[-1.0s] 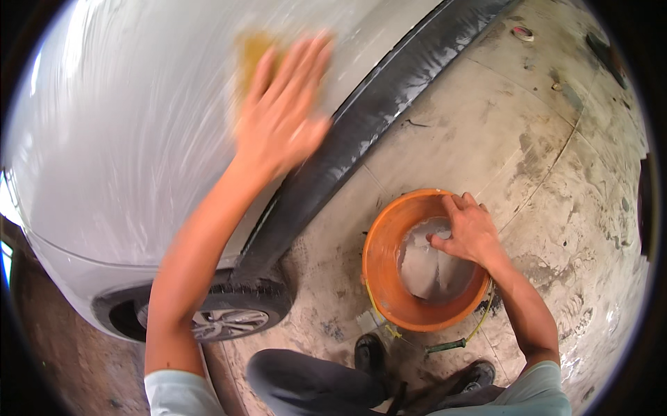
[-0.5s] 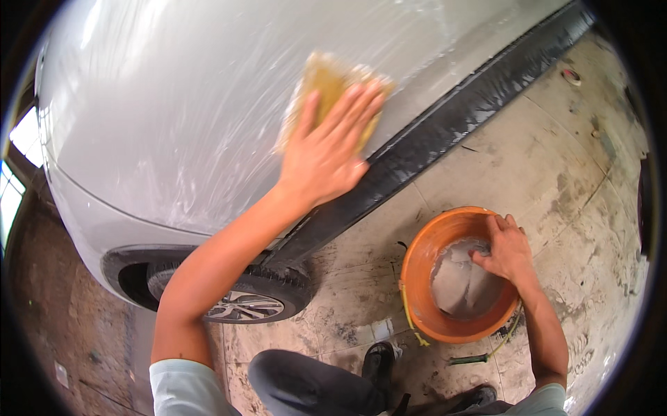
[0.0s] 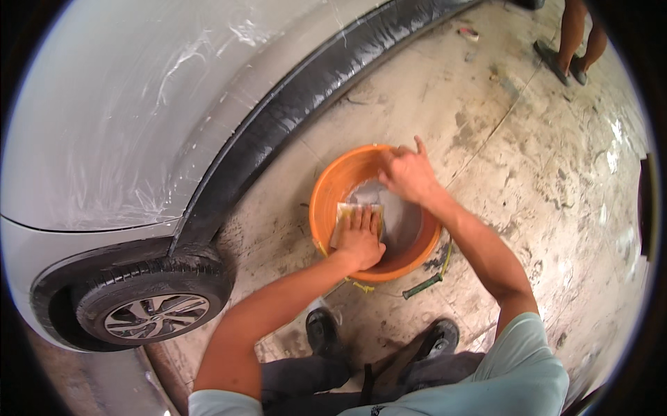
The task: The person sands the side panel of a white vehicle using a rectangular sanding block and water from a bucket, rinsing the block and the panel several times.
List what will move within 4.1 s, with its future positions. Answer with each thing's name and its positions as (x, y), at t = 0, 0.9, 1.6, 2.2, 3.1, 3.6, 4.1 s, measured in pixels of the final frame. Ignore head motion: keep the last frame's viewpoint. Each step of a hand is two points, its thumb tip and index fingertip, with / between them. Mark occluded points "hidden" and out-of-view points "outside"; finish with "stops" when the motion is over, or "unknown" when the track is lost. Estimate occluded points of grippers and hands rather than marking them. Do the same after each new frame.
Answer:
yellow sanding block with gray sandpaper: (357, 227) (382, 238) (369, 208) (358, 183) stops
wet grayish-beige cloth: (390, 213) (409, 228) (408, 230) (385, 220) (406, 223) hidden hidden
left hand: (379, 244)/(373, 210) (385, 230)/(389, 213) (403, 247)/(404, 232) (355, 198)/(363, 183) (357, 207)/(371, 172) (361, 199)/(375, 172) (356, 198)/(369, 169)
right hand: (382, 177)/(383, 161) (395, 212)/(403, 209) (398, 210)/(409, 212) (385, 225)/(387, 214) (397, 231)/(401, 224) unknown

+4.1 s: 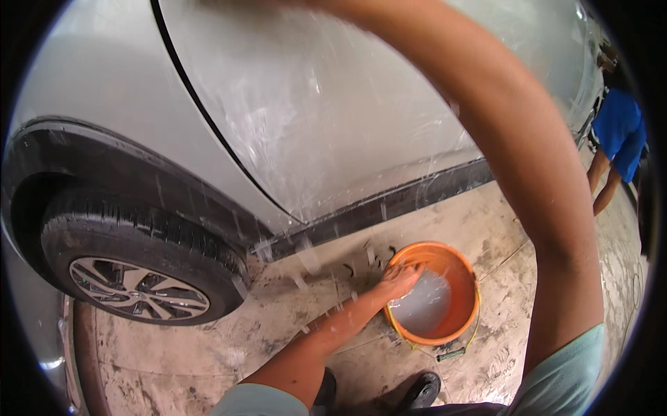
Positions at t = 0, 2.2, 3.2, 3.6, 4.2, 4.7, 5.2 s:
yellow sanding block with gray sandpaper: (411, 270) (407, 273) (403, 276) (413, 279) (433, 254) (438, 243) (430, 276)
left hand: (405, 279)/(423, 261) (407, 283)/(406, 282) (404, 287)/(407, 283) (414, 269)/(417, 249) (415, 254)/(419, 234) (432, 244)/(429, 238) (439, 255)/(437, 260)
right hand: outside outside (431, 289)/(431, 281) (423, 285)/(422, 276) (449, 261)/(449, 258) (457, 252)/(454, 242) (443, 274)/(446, 261)

